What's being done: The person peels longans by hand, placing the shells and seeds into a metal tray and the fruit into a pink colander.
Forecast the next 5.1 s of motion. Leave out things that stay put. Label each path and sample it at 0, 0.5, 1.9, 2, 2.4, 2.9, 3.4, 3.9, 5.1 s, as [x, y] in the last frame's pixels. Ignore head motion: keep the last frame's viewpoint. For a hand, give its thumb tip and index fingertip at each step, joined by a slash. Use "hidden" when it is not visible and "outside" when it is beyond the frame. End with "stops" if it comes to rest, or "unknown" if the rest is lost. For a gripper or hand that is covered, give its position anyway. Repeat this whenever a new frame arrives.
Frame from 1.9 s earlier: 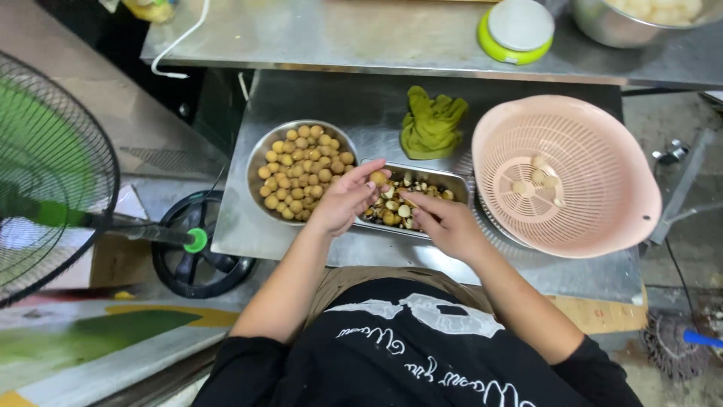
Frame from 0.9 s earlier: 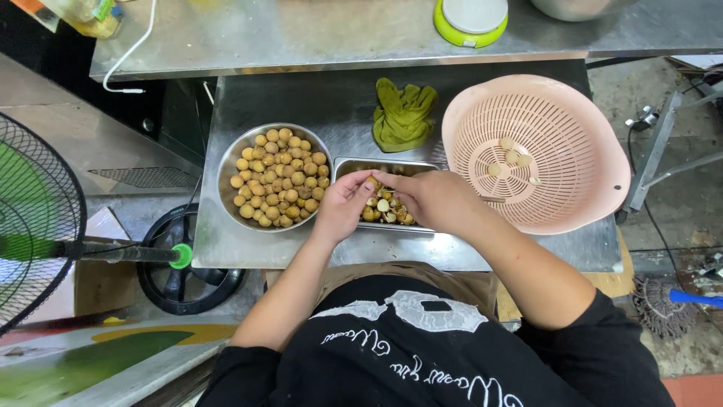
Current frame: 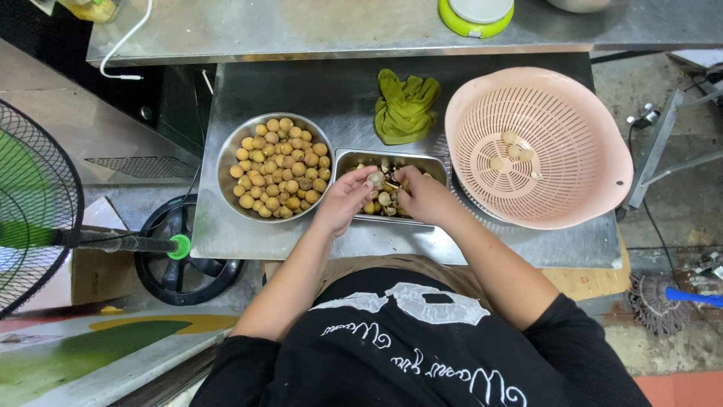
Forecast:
thin metal pitting tool: [398, 188] [391, 184] [390, 190] [423, 196] [391, 198] [404, 190] [399, 178] [414, 175] [392, 194]
longan fruit: [375, 179] [375, 169] [376, 188] [374, 188] [377, 192] [375, 181] [385, 182] [382, 174] [499, 164]
left hand: [371, 185]/[377, 169] [374, 178]/[372, 161] [370, 185]/[375, 186] [366, 177]/[374, 186] [364, 177]/[375, 183] [370, 178]/[376, 181] [381, 188]/[384, 175] [378, 179]/[378, 167] [346, 157]/[345, 138]
right hand: [400, 191]/[399, 177] [394, 183]/[389, 182] [388, 194]/[393, 190] [390, 195]/[394, 193] [385, 194]/[385, 204] [401, 195]/[405, 196] [392, 183]/[393, 178] [396, 183]/[401, 174] [400, 204]/[384, 181]

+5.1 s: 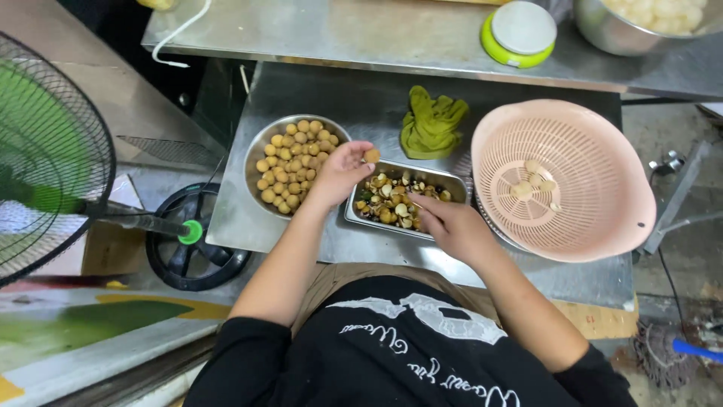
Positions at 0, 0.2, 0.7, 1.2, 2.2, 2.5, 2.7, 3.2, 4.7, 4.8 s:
thin metal pitting tool: [416, 203] [449, 201] [446, 201] [423, 196] [412, 189] [409, 187] [409, 188] hidden [448, 204] [412, 197]
longan fruit: [372, 156] [391, 176] [393, 180] [397, 195] [395, 177] [397, 181] [401, 183] [396, 192] stops
left hand: [374, 164]/[375, 145] [381, 176]/[391, 164] [389, 179]/[400, 174] [391, 193]/[399, 188] [394, 186]/[395, 168] [398, 188]/[399, 170] [399, 185]/[401, 175] [385, 186]/[397, 192] [393, 177]/[392, 207] [396, 180]/[392, 198]
right hand: [422, 215]/[410, 191] [417, 201]/[404, 167] [412, 194]/[398, 169] [420, 195]/[417, 178] [413, 195]/[409, 190] [409, 193]/[411, 187] [412, 198]/[417, 194] [414, 203]/[419, 201] [416, 204]/[409, 189] [412, 201]/[409, 193]

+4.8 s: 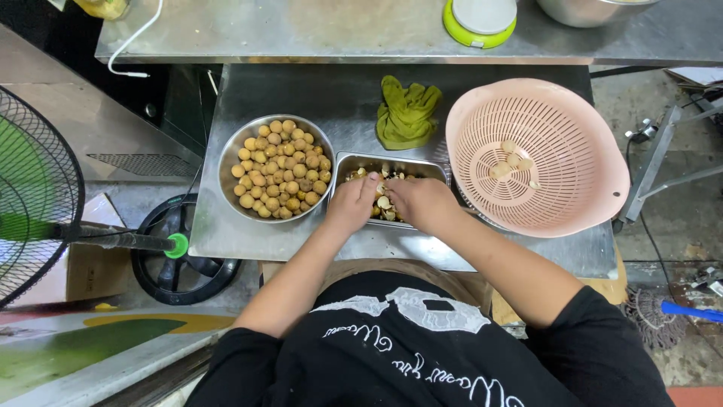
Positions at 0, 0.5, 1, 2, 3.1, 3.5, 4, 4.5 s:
thin metal pitting tool: [390, 191] [390, 195] [411, 186] [406, 174] [527, 161] [449, 169] [412, 188] [430, 183]
longan fruit: [380, 188] [373, 188] [383, 185] [387, 178] [503, 167] hidden hidden hidden
longan fruit: hidden hidden hidden hidden hidden [255, 141] [345, 159] [367, 167]
left hand: [372, 176]/[372, 194] [361, 172]/[379, 192] [376, 189]/[383, 181] [385, 187]/[382, 165] [260, 160]/[260, 143] [260, 148]/[252, 137] [334, 160]/[351, 152] [358, 163]/[369, 161]
right hand: [390, 195]/[387, 188] [386, 194]/[380, 203] [401, 191]/[400, 189] [395, 180]/[391, 161] [518, 172]/[525, 158] [447, 180]/[442, 165] [382, 189]/[364, 155] [396, 188]/[367, 154]

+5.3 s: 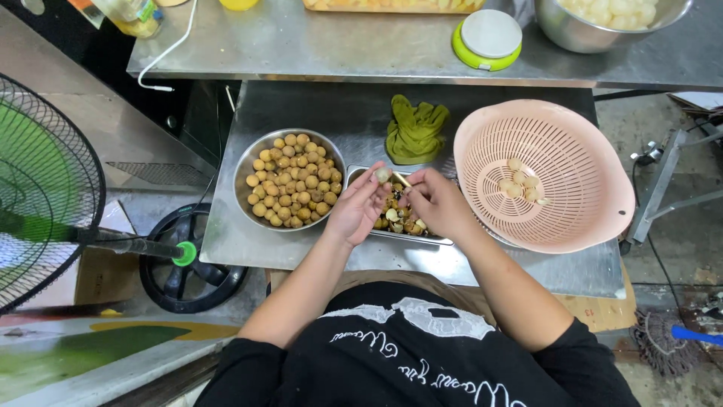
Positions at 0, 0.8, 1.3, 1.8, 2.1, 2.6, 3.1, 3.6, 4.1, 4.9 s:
thin metal pitting tool: [406, 183] [389, 188] [412, 197] [435, 207] [404, 196] [397, 204] [395, 202] [409, 183] [404, 174] [430, 205]
longan fruit: [382, 175] [379, 185] [382, 191] [379, 196] [390, 193] [381, 200] [380, 199] [386, 183] [392, 186] [402, 198]
left hand: [372, 179]/[381, 164] [376, 184]/[378, 182] [370, 188]/[378, 189] [373, 186]/[380, 194] [383, 183]/[381, 197] [381, 180]/[390, 203] [381, 179]/[386, 207] [384, 192]/[384, 180] [387, 193]/[388, 181] [399, 213]/[393, 192]
right hand: [411, 192]/[409, 185] [395, 199]/[403, 200] [400, 202]/[403, 196] [403, 213]/[396, 195] [402, 200]/[400, 194] [395, 203]/[393, 215] [396, 202]/[393, 212] [401, 187]/[398, 178] [402, 182]/[402, 177] [414, 193]/[408, 193]

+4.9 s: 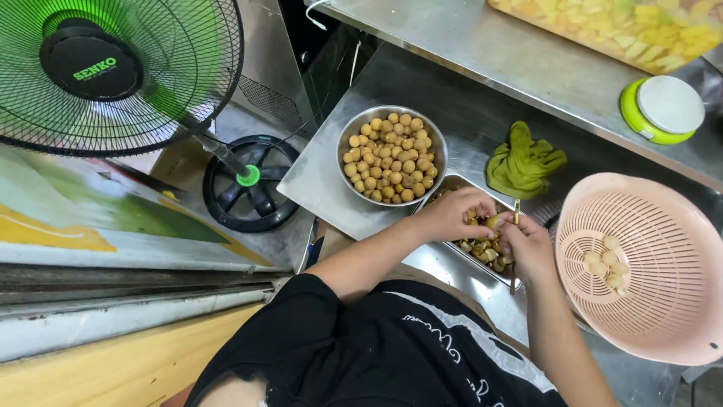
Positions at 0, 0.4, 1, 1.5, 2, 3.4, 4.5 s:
thin metal pitting tool: [515, 242] [509, 244] [669, 254] [556, 228] [509, 205] [485, 199] [494, 207]
longan fruit: [494, 223] [491, 225] [621, 250] hidden hidden hidden hidden
longan fruit: hidden hidden hidden [371, 118] [472, 187] [465, 219] [478, 198]
left hand: [491, 235]/[493, 213] [491, 241]/[490, 217] [383, 134]/[391, 111] [372, 123]/[371, 111] [462, 178]/[479, 177] [462, 213]/[462, 221] [477, 195]/[486, 189]
right hand: [503, 224]/[497, 221] [505, 226]/[497, 222] [631, 248]/[654, 252] [564, 232]/[551, 222] [509, 223]/[506, 187] [492, 205]/[488, 188] [496, 215]/[498, 206]

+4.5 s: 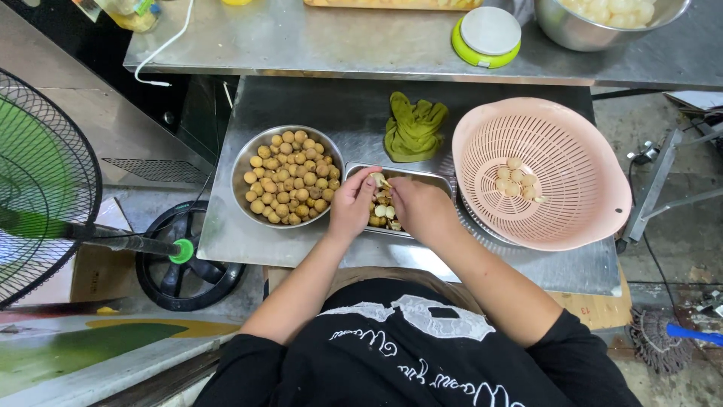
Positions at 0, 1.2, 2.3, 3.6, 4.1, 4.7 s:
thin metal pitting tool: [387, 185] [427, 198] [406, 195] [407, 189] [429, 199] [441, 203]
longan fruit: [376, 180] [372, 198] [380, 190] [384, 174] [400, 192] [414, 189]
left hand: [374, 178]/[381, 168] [372, 172]/[375, 207] [378, 186]/[387, 197] [374, 180]/[376, 166] [397, 198]/[395, 185] [401, 201]/[397, 186]
right hand: [392, 193]/[391, 184] [392, 204]/[389, 196] [403, 199]/[401, 208] [399, 197]/[400, 184] [406, 198]/[405, 191] [423, 188]/[424, 180]

